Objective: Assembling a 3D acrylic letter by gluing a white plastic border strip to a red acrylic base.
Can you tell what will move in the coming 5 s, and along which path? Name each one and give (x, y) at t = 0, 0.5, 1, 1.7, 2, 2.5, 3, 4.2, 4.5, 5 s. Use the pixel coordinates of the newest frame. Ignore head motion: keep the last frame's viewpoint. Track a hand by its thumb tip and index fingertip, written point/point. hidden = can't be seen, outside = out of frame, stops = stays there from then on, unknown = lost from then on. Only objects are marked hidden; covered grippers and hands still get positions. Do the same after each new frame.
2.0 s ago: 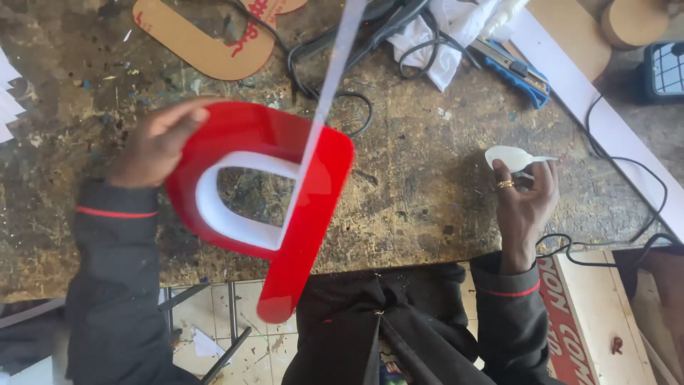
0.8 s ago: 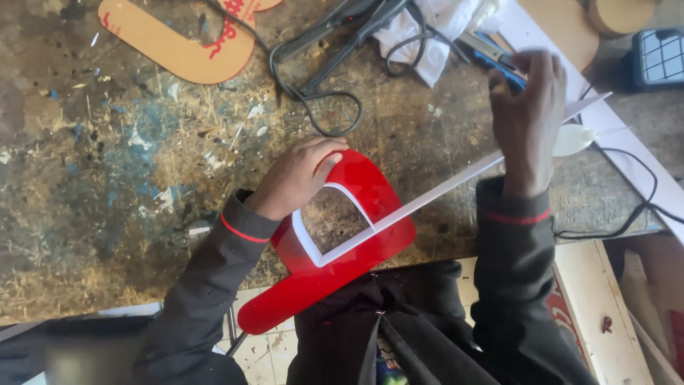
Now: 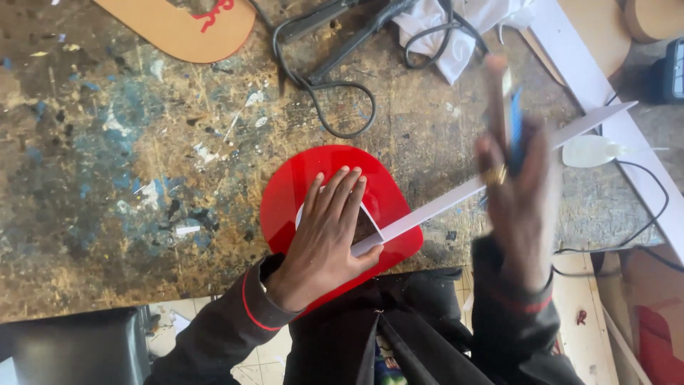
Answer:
red acrylic letter P: (340, 222) (332, 196) (336, 178) (335, 179) (334, 179) (334, 178) stops
blue utility knife: (511, 123) (432, 269) (426, 266) (408, 266) (409, 266) (409, 269) (408, 270) (404, 263) (403, 260) (398, 255)
shorter white plastic strip: (486, 180) (508, 149) (505, 137) (504, 138) (502, 140) (504, 139) (501, 138) stops
left hand: (383, 245)/(367, 176) (380, 230)/(360, 166) (386, 226)/(365, 162) (383, 221)/(361, 162) (384, 221)/(362, 162) (383, 219)/(360, 162) (383, 219)/(360, 162) (382, 214)/(360, 162) stops
right hand: (484, 139)/(499, 133) (430, 276)/(417, 269) (413, 271)/(415, 256) (399, 268)/(401, 263) (401, 267)/(404, 266) (398, 269)/(402, 264) (397, 270)/(404, 268) (393, 264)/(395, 251) (393, 264)/(395, 250) (393, 262)/(401, 249)

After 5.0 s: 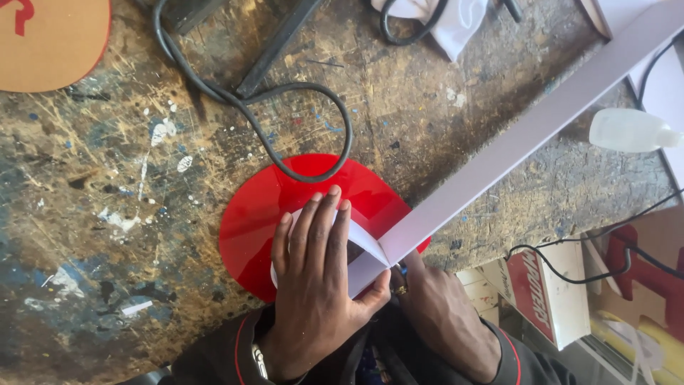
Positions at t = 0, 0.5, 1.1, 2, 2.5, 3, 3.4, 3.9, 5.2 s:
red acrylic letter P: (318, 230) (331, 239) (334, 224) (331, 224) (331, 227) (335, 253) (330, 265) (303, 246) (303, 246)
blue utility knife: (401, 272) (398, 267) (387, 280) (387, 272) (412, 271) (494, 169) (506, 148) (519, 168) (519, 168)
shorter white plastic strip: (529, 128) (564, 107) stops
left hand: (388, 264)/(345, 202) (389, 270)/(350, 205) (390, 264)/(345, 206) (390, 265)/(346, 208) (391, 268)/(344, 207) (397, 298)/(331, 228) (345, 301)/(260, 278) (352, 328)/(306, 313) outside/(555, 380)
right hand: (396, 279)/(402, 258) (389, 276)/(391, 265) (390, 280)/(389, 273) (383, 276)/(384, 257) (399, 266)/(403, 260) (485, 188)/(509, 158) (502, 175)/(552, 145) (431, 248)/(466, 199) (517, 325)/(485, 249)

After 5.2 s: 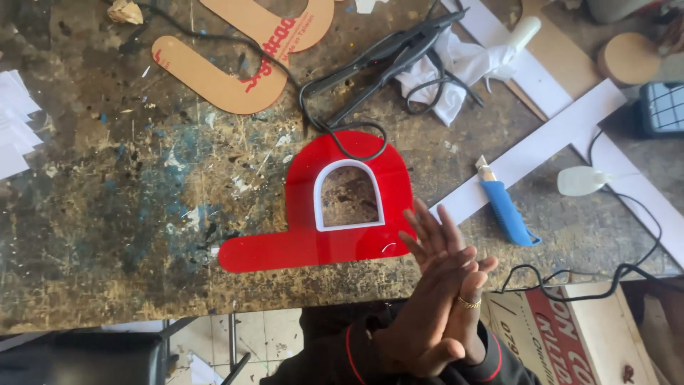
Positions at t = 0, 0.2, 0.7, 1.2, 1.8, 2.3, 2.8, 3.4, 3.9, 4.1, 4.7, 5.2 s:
small translucent glue bottle: (581, 181) (581, 181) (581, 181) (581, 181) (581, 181) (581, 181) (522, 206) (585, 138) (573, 145) (564, 148) (570, 148) (570, 148)
blue utility knife: (504, 207) (504, 207) (504, 207) (504, 207) (504, 207) (504, 207) (485, 200) (542, 123) (600, 75) stops
shorter white plastic strip: (534, 150) (534, 150) (528, 156) (530, 161) (524, 163) (525, 157) (512, 150) (537, 50) (533, 33) stops
long white plastic strip: (607, 155) (607, 155) (607, 155) (607, 155) (566, 215) (630, 244) (630, 244) (630, 244) (630, 244) (630, 244) (547, 173) (643, 172)
white wiping cloth: (444, 75) (444, 75) (444, 75) (444, 75) (444, 75) (444, 75) (444, 75) (444, 75) (444, 75) (429, 72) (392, 64) (467, 138)
black hair straightener: (383, 64) (383, 64) (383, 64) (383, 64) (383, 64) (383, 64) (383, 64) (383, 64) (383, 64) (383, 64) (324, 59) (334, 51)
left hand: (458, 344)/(477, 268) (456, 293)/(474, 266) (470, 250)/(460, 216) (507, 318)/(510, 287) (500, 225)/(494, 175) (524, 225)/(491, 174) (472, 216)/(456, 186) (550, 127)/(526, 110) (511, 109)/(516, 95) (486, 73)/(477, 40) (420, 74)/(416, 41) outside
right hand: (468, 262)/(448, 213) (449, 269)/(431, 231) (534, 360)/(498, 313) outside (594, 322)/(630, 305) outside (514, 212)/(542, 201) (579, 127)/(588, 125) (560, 144)/(574, 155) (546, 154)/(571, 145) (505, 199)/(541, 180) (536, 256)/(570, 232)

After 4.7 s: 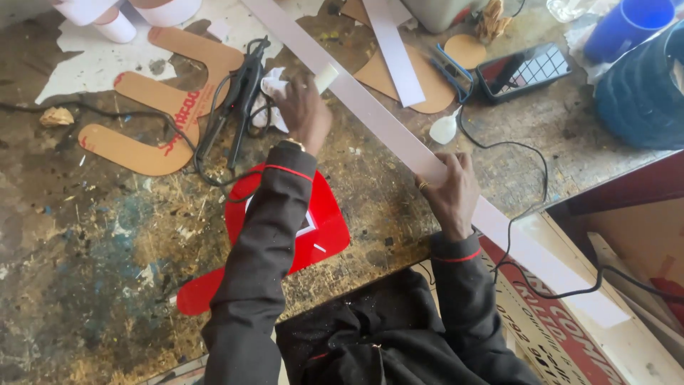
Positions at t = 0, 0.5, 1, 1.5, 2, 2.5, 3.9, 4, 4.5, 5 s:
long white plastic strip: (404, 143) (371, 110) (146, 176) (179, 256) (181, 270) (184, 199) (92, 145) (11, 163) (66, 186) (235, 150)
white wiping cloth: (276, 96) (267, 117) (267, 117) (267, 117) (267, 117) (271, 107) (190, 219) (213, 228) (172, 262) (151, 245)
left hand: (319, 101)/(306, 77) (282, 31)/(311, 36) (16, 106)/(115, 31) (53, 179)/(80, 116) (84, 217)/(120, 149) (219, 198)/(268, 155) (256, 189)/(279, 168) (206, 205)/(231, 152) (233, 184)/(253, 160) (324, 218)/(345, 209)
right hand: (415, 181)/(437, 158) (427, 211)/(448, 186) (369, 267)/(381, 236) (460, 251)/(447, 244) (495, 241)/(496, 228) (309, 104)/(313, 83) (292, 226)/(298, 185) (304, 239)/(306, 211) (292, 231)/(278, 213) (286, 162)/(268, 152)

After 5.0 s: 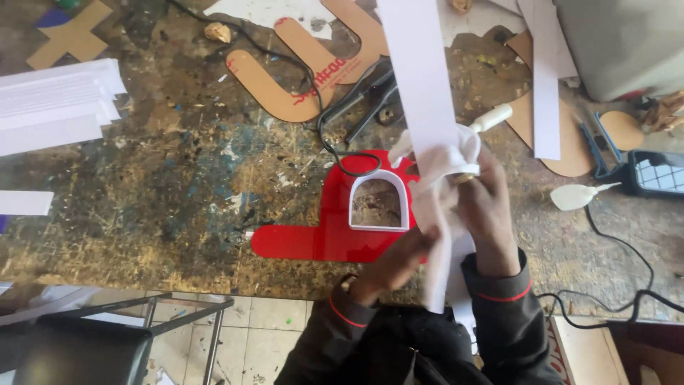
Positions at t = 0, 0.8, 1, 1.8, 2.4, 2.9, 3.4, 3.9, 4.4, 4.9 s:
long white plastic strip: (433, 134) (405, 132) (425, 138) (435, 142) (372, 162) (411, 153) (375, 160) (445, 154) (343, 144) (247, 146)
white wiping cloth: (440, 192) (408, 193) (408, 151) (390, 102) (438, 128) (372, 80) (433, 107) (465, 15) (382, 210) (411, 276)
left hand: (430, 227)/(445, 227) (407, 199)/(433, 189) (427, 208)/(443, 196) (432, 225)/(466, 227) (386, 229)/(439, 228) (420, 231)/(467, 244) (384, 218)/(438, 221) (425, 229)/(480, 243) (340, 166)/(373, 146) (141, 55)/(167, 37)
right hand: (448, 162)/(434, 146) (416, 180)/(409, 175) (412, 123)/(395, 130) (409, 53)/(380, 73) (430, 165)/(410, 131) (394, 86)/(381, 78) (453, 120)/(454, 121) (444, 47)/(444, 15) (388, 205)/(370, 186) (418, 293)/(405, 281)

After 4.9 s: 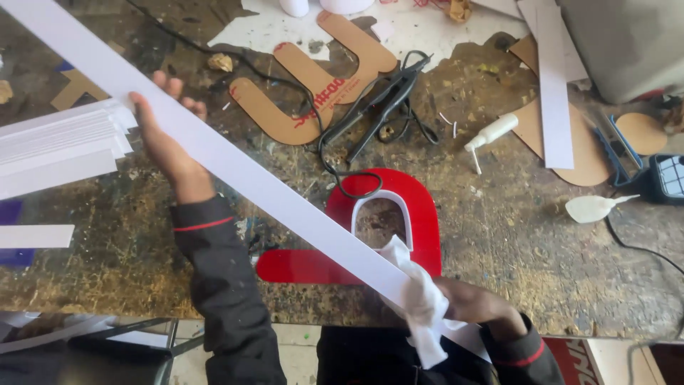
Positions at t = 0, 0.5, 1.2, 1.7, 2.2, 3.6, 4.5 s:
long white plastic strip: (246, 176) (243, 189) (180, 230) (196, 247) (202, 256) (218, 268) (217, 287)
white wiping cloth: (419, 299) (374, 270) (524, 273) (467, 246) (529, 222) (517, 224) (517, 224)
left hand: (139, 101)/(165, 80) (249, 175)/(249, 175) (18, 219)/(35, 222) (68, 227)/(84, 237) (92, 236)/(107, 247) (76, 258)/(87, 264) (70, 277)/(78, 275)
right hand: (427, 316)/(414, 303) (370, 284)/(372, 287) (536, 316)/(517, 328) (459, 270)/(456, 255) (506, 250)/(557, 209) (446, 270)/(450, 273) (458, 272)/(459, 282)

